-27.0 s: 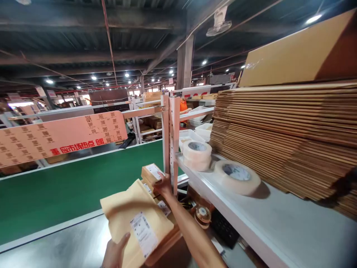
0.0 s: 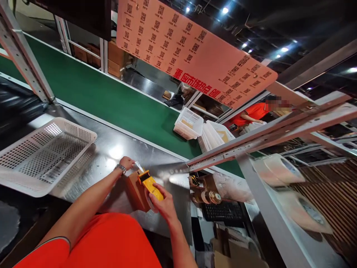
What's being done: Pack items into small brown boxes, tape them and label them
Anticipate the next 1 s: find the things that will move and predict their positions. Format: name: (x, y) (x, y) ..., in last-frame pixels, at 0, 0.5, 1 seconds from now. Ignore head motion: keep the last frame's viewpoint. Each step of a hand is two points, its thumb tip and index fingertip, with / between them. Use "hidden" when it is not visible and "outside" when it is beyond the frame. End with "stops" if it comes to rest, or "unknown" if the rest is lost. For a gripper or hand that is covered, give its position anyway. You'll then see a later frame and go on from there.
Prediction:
yellow tape dispenser: (151, 187) (152, 192) (175, 229)
right hand: (149, 195)/(150, 186) (152, 197)/(152, 191) (173, 234)/(170, 224)

